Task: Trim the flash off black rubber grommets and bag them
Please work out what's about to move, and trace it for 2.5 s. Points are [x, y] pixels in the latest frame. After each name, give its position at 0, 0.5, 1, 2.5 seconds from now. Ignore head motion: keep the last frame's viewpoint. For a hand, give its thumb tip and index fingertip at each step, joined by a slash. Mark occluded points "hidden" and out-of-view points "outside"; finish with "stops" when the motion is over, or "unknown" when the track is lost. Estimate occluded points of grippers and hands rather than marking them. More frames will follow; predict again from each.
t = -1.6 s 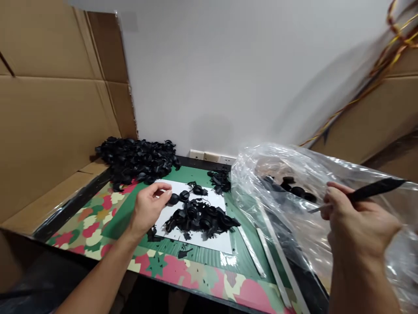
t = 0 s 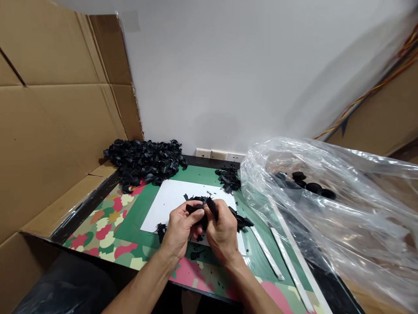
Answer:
black-handled trimming knife: [213, 209] [238, 196] [231, 213] [200, 227]
black rubber grommets joined by flash: [199, 214] [207, 217] [204, 210] [196, 217]
left hand: [205, 209]/[202, 205] [213, 221]/[204, 208] [202, 207]/[193, 200] [204, 212]/[196, 210]
right hand: [209, 207]/[206, 215] [228, 195]/[229, 203] [216, 210]/[214, 204] [206, 217]/[204, 220]

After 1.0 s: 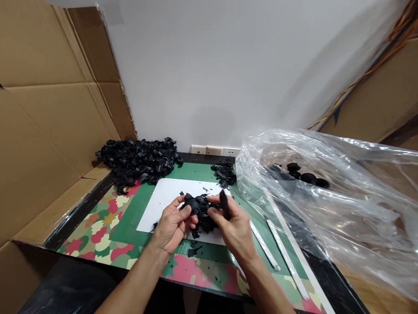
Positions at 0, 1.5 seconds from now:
black-handled trimming knife: [225, 209] [195, 225]
black rubber grommets joined by flash: [198, 208] [190, 215]
left hand: [195, 206]/[188, 199] [198, 210]/[191, 208]
right hand: [209, 207]/[208, 201] [201, 215]/[199, 218]

